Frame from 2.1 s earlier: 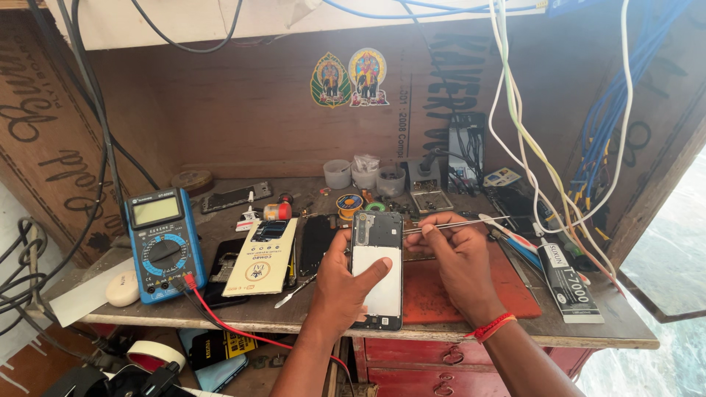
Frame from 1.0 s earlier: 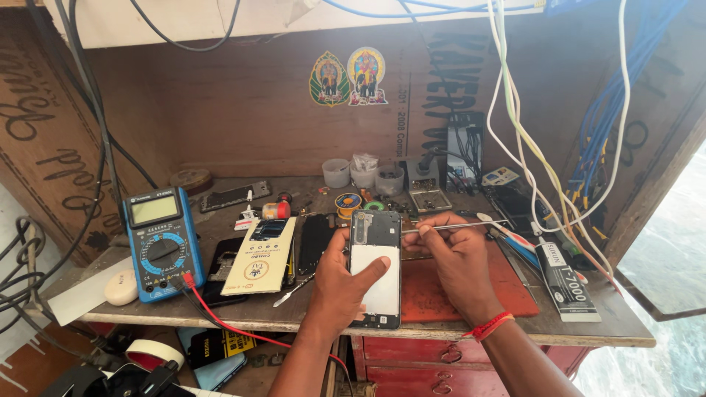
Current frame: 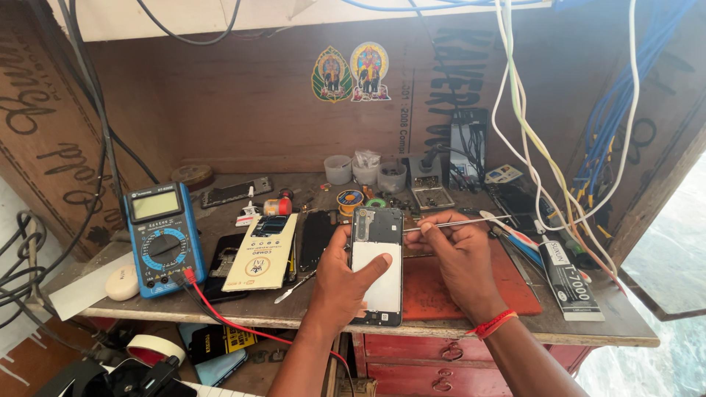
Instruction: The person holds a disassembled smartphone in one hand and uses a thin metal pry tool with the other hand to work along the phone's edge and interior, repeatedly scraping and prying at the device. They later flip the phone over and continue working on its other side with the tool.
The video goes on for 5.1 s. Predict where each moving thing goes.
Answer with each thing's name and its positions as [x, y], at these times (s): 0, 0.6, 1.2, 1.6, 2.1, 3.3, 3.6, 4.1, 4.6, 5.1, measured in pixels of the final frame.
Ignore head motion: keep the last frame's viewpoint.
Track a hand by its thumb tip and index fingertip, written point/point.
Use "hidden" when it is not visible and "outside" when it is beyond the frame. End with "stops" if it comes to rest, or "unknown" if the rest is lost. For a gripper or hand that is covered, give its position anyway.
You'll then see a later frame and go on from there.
thin metal pry tool: [457, 223] [454, 221] [455, 220] [454, 219] [455, 220] [458, 219] [459, 219] [460, 236] [455, 244] [457, 244]
right hand: [428, 224]/[422, 226] [425, 224]/[418, 223] [427, 224]/[419, 223] [429, 224]/[419, 223] [430, 224]/[419, 223] [432, 223]/[422, 220] [433, 222]/[425, 222] [435, 220]/[426, 214] [416, 236]/[419, 226] [419, 234]/[422, 224]

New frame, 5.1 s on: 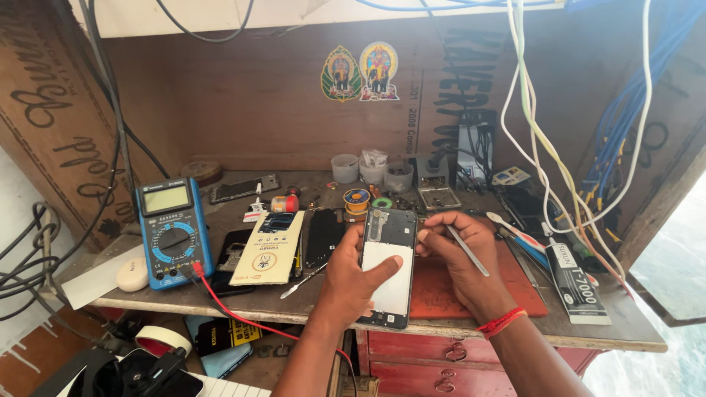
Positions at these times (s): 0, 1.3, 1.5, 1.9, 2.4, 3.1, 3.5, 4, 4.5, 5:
thin metal pry tool: [463, 245] [463, 244] [462, 243] [478, 231] [469, 239] [460, 238] [463, 237] stops
right hand: [425, 235]/[428, 224] [424, 234]/[422, 227] [423, 235]/[423, 224] [463, 212]/[437, 207] [442, 228]/[445, 221] [437, 228]/[437, 221] [442, 226]/[441, 223] stops

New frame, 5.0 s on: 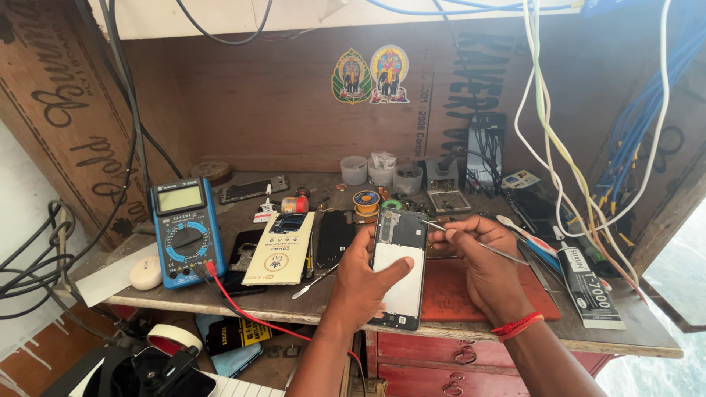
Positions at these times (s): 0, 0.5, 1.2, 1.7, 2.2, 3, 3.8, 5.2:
disassembled smartphone with white battery: [398, 269] [395, 269] [378, 251] stops
thin metal pry tool: [475, 241] [474, 242] [449, 263] [433, 277] [431, 276] [430, 278] [430, 277] [436, 273]
left hand: [410, 261]/[396, 234] [408, 260]/[393, 238] [372, 236]/[365, 227] stops
right hand: [452, 229]/[448, 227] [448, 235]/[448, 228] [426, 279]/[424, 273] [411, 297]/[405, 293] [413, 296]/[408, 292] [412, 296]/[407, 294] [411, 297]/[407, 295] [416, 296]/[416, 293]

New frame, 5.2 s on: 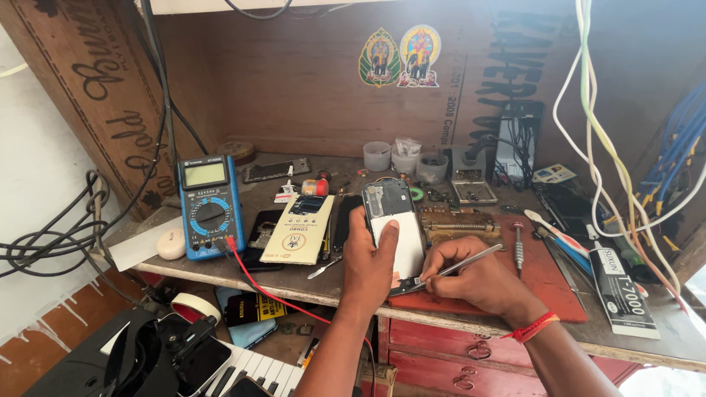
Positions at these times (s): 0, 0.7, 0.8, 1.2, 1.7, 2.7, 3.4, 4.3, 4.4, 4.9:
thin metal pry tool: [456, 266] [469, 263] [469, 263] [464, 266] [463, 265] [479, 255] [466, 236] [467, 234] [464, 236] [475, 232]
right hand: [433, 287]/[433, 285] [437, 283]/[439, 280] [434, 283]/[438, 281] [434, 287]/[434, 286] [430, 287]/[431, 286] [436, 265]/[431, 260] [437, 241]/[437, 260] [439, 236]/[436, 253] [437, 239]/[436, 260] [450, 228]/[445, 246]

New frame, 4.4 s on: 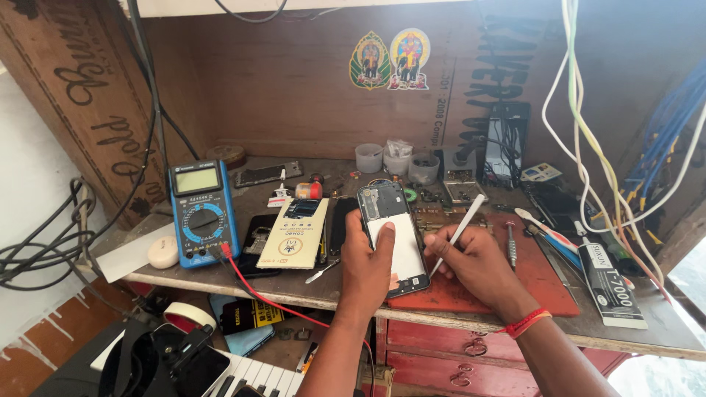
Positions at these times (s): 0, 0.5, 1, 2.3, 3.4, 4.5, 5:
thin metal pry tool: [457, 235] [467, 231] [478, 225] [463, 231] [459, 243] stops
right hand: [430, 239]/[430, 259] [443, 228]/[438, 246] [457, 220]/[450, 232] [438, 244]/[433, 232] [431, 259]/[429, 259] [431, 263]/[429, 264] [431, 267]/[432, 269]

